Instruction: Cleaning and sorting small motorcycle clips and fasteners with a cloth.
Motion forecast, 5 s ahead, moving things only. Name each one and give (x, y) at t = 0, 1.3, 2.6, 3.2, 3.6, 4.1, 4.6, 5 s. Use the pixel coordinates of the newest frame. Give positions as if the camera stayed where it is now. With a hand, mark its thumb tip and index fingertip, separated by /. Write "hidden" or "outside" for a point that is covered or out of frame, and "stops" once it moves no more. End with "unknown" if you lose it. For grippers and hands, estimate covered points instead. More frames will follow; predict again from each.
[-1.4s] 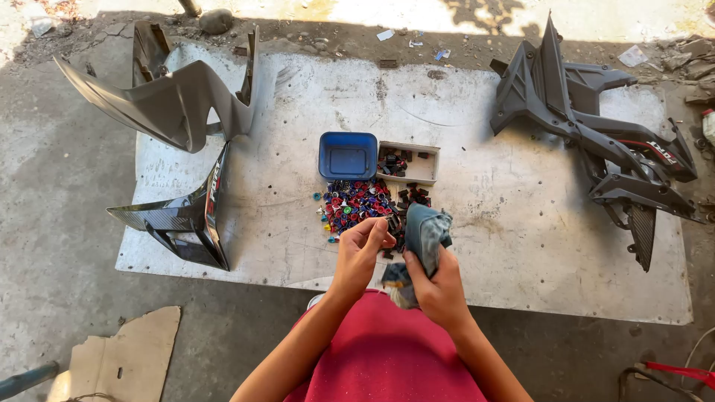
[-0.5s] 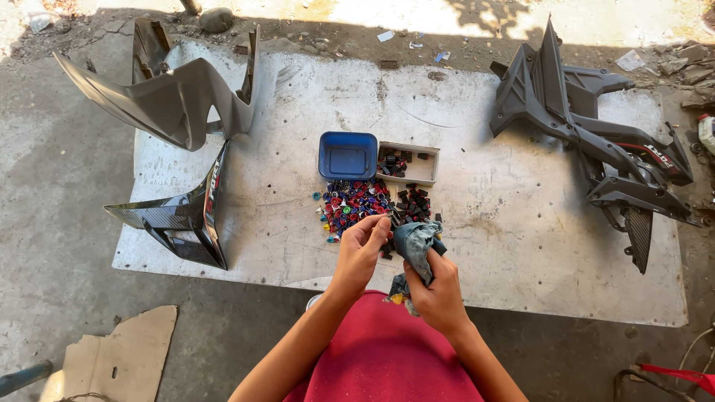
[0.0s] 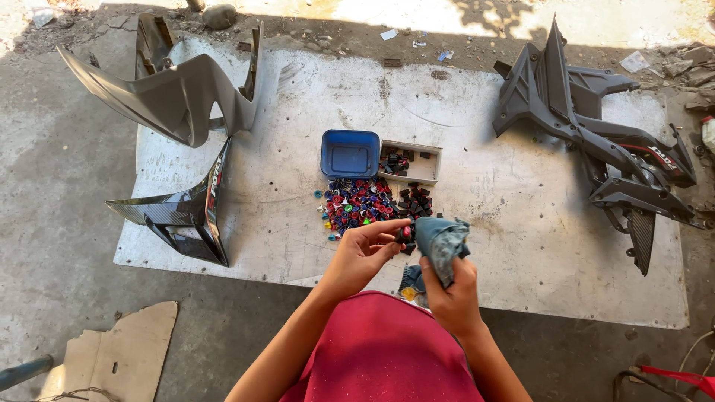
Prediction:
blue-grey cloth: (440, 243) (447, 244) (421, 237) (410, 240) (406, 246) (405, 245) (420, 236) (423, 236)
small black and red switch: (406, 234) (409, 241) (397, 230) (381, 165) hidden hidden hidden hidden
small black and red switch: hidden hidden hidden hidden (385, 197) (385, 205) (379, 219) (389, 240)
left hand: (403, 250)/(410, 220) (404, 246)/(412, 230) (404, 240)/(409, 229) (385, 166)/(380, 173) (388, 201)/(381, 194) (385, 209)/(379, 199) (381, 221)/(379, 218) (382, 235)/(386, 234)
right hand: (422, 262)/(423, 269) (434, 256)/(429, 264) (413, 257)/(407, 251) (401, 244)/(402, 252) (399, 249)/(399, 257) (398, 249)/(398, 257) (409, 244)/(411, 250) (416, 255)/(410, 248)

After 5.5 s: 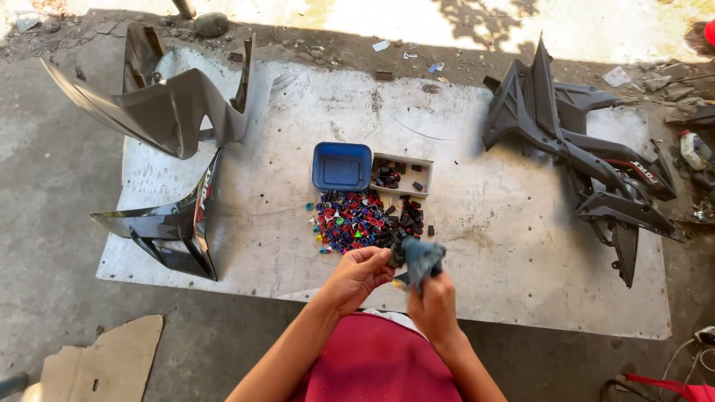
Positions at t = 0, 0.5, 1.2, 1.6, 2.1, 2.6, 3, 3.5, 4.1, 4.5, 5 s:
blue-grey cloth: (421, 260) (418, 274) (414, 264) (435, 251) (409, 269) (414, 261) (397, 265) (428, 253) (428, 251) (424, 261) (421, 248)
small black and red switch: (395, 257) (393, 262) (390, 256) (393, 254) (393, 246) (393, 255) (377, 254) (389, 246) (393, 254) stops
left hand: (384, 253)/(389, 259) (388, 251)/(391, 259) (386, 247)/(393, 251) (386, 245)/(394, 251) (388, 243)/(400, 234) (390, 243)/(402, 237) (377, 241)/(388, 234) (384, 244)/(388, 227) (389, 249)/(391, 235) (387, 249)/(388, 244) (382, 251)/(387, 247)
right hand: (415, 283)/(409, 277) (411, 293)/(403, 285) (407, 277)/(408, 287) (423, 265)/(422, 273) (395, 274)/(397, 287) (406, 273)/(406, 283) (400, 286)/(398, 290) (418, 275)/(419, 281) (415, 266)/(418, 279) (410, 275)/(416, 287) (412, 264)/(410, 273)

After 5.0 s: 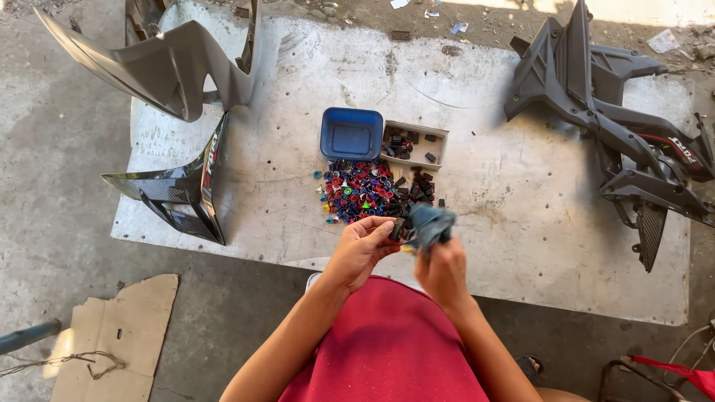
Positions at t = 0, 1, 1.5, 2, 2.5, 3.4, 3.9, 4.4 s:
blue-grey cloth: (430, 224) (428, 243) (409, 256) (412, 251) (418, 225) (433, 232) (440, 222) (428, 237)
small black and red switch: (398, 229) (396, 203) (419, 153) stops
small black and red switch: hidden hidden hidden (401, 189) (402, 225) (401, 213) (410, 207) (403, 227)
left hand: (389, 225)/(395, 221) (391, 210)/(394, 210) (403, 168)/(407, 167) (402, 193)/(397, 187) (401, 230)/(405, 220) (395, 221)/(393, 189) (404, 212)/(402, 182) (401, 218)/(396, 182)
right hand: (420, 241)/(418, 249) (425, 259)/(417, 255) (407, 267)/(403, 267) (408, 262)/(406, 261) (411, 239)/(406, 225) (421, 249)/(413, 250) (425, 242)/(419, 239) (419, 259)/(415, 263)

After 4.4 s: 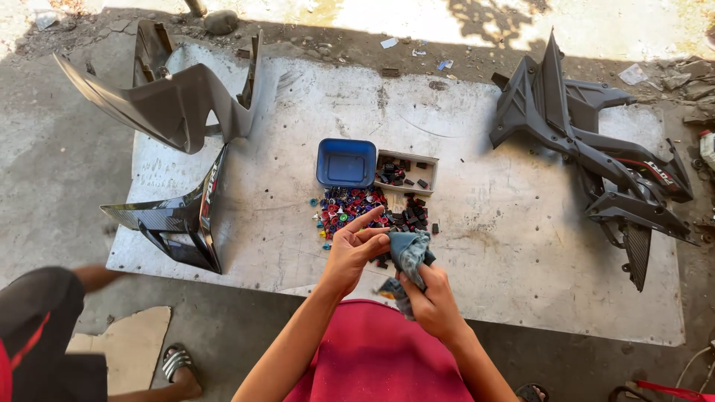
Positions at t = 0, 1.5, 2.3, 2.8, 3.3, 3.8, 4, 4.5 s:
blue-grey cloth: (410, 257) (413, 257) (408, 257) (406, 265) (433, 247) (406, 243) (413, 245) (396, 264)
small black and red switch: (388, 248) (392, 244) (383, 253) (383, 254) (390, 244) (384, 238) (368, 223) (386, 176)
left hand: (385, 239)/(381, 207) (391, 244)/(391, 219) (396, 276)/(402, 224) (385, 271)/(405, 220) (383, 254)/(384, 206) (383, 248)/(383, 214) (362, 230)/(361, 211) (389, 181)/(385, 174)
right hand: (403, 277)/(399, 281) (406, 271)/(401, 283) (408, 278)/(404, 285) (409, 284)/(406, 293) (422, 260)/(414, 271) (398, 261)/(394, 257) (404, 257)/(401, 261) (391, 273)/(388, 275)

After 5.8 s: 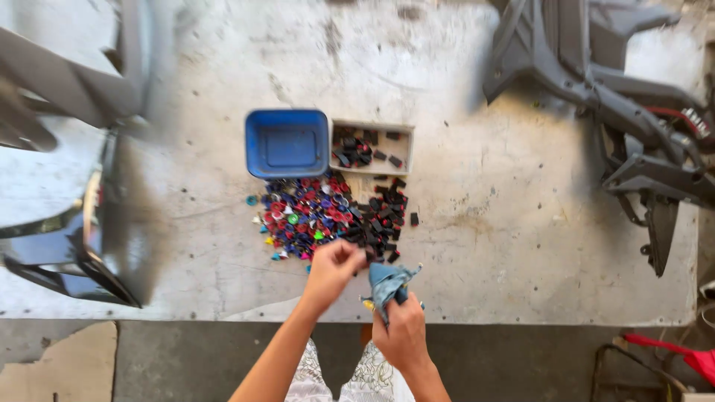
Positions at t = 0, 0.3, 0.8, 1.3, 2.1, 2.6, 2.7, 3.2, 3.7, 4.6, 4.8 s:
blue-grey cloth: (389, 286) (380, 314) (423, 341) outside (418, 389) outside (392, 396) outside (414, 372) (402, 390) outside
small black and red switch: (368, 255) (350, 299) (354, 353) (346, 371) (353, 366) (340, 370) (342, 375) (348, 389) (347, 379) (353, 365) (345, 360)
left hand: (361, 257)/(360, 260) (350, 316)/(346, 303) (338, 357)/(352, 342) (343, 359)/(357, 357) (345, 367)/(361, 344) (344, 382)/(356, 349) (347, 397)/(356, 353) outside/(355, 359) (354, 397)/(342, 356) (333, 374)/(344, 349) (350, 376)/(347, 354)
right hand: (379, 312)/(375, 300) (365, 345)/(360, 338) (415, 376)/(406, 362) outside outside outside outside outside (396, 398)/(391, 398) outside outside

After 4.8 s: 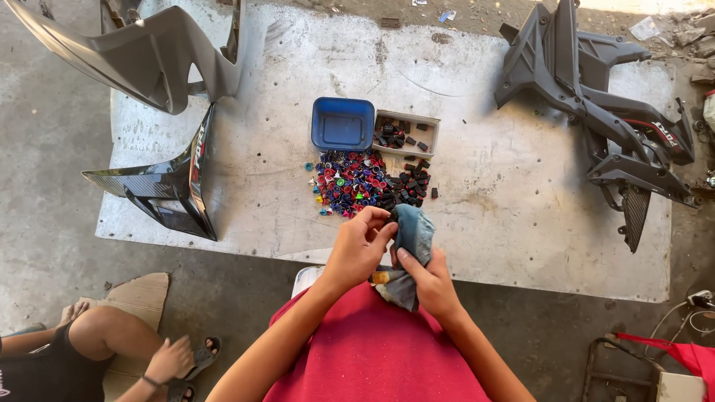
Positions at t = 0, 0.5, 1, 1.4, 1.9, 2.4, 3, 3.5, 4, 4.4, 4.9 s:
blue-grey cloth: (412, 238) (416, 234) (427, 212) (400, 222) (396, 221) (401, 225) (416, 203) (432, 238) (427, 198) (437, 200) (421, 210)
small black and red switch: (392, 220) (379, 206) (381, 206) (367, 184) (396, 141) hidden hidden hidden hidden hidden hidden
small black and red switch: hidden hidden hidden hidden hidden (397, 160) (397, 191) (401, 217) (399, 201) (394, 194) (399, 198)
left hand: (396, 227)/(392, 219) (372, 203)/(380, 198) (371, 198)/(379, 202) (361, 180)/(370, 181) (402, 141)/(398, 143) (405, 160)/(388, 163) (395, 200)/(393, 185) (394, 217)/(410, 211) (387, 194)/(402, 189) (384, 190)/(390, 178) (394, 193)/(404, 189)
right hand: (398, 249)/(393, 263) (409, 242)/(400, 259) (415, 232)/(416, 240) (393, 243)/(391, 233) (389, 229)/(386, 230) (391, 233)/(389, 234) (403, 214)/(402, 211) (423, 257)/(417, 253) (412, 218)/(416, 226) (421, 222)/(416, 215) (405, 233)/(399, 220)

